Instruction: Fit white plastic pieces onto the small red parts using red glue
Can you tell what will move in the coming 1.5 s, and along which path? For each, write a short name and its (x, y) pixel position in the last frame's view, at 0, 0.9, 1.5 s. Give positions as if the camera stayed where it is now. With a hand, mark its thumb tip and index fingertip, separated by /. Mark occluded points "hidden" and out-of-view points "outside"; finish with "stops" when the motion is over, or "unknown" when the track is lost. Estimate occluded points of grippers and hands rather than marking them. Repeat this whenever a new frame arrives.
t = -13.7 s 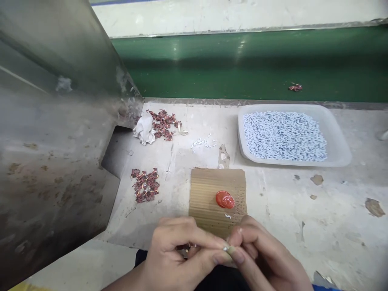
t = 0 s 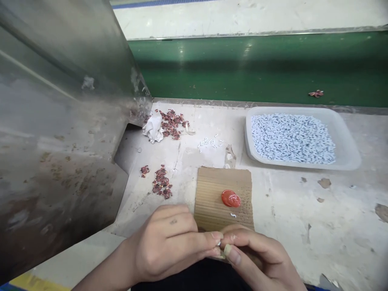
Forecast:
left hand: (217, 244)/(223, 239) (235, 277)/(230, 264) (228, 248)/(228, 239)
right hand: (225, 251)/(217, 246) (229, 252)/(219, 254) (228, 230)/(222, 242)

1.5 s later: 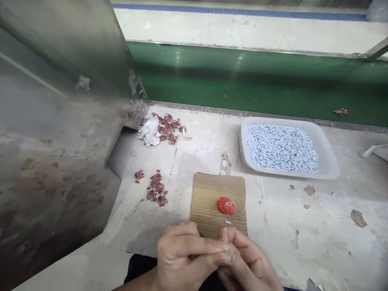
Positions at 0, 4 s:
left hand: (226, 261)/(227, 251) (172, 178)/(172, 176)

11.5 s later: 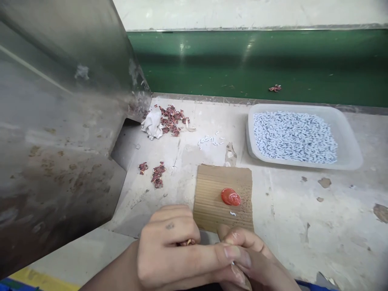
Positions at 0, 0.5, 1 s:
left hand: (245, 277)/(236, 259) (238, 266)/(245, 257) (225, 257)/(234, 238)

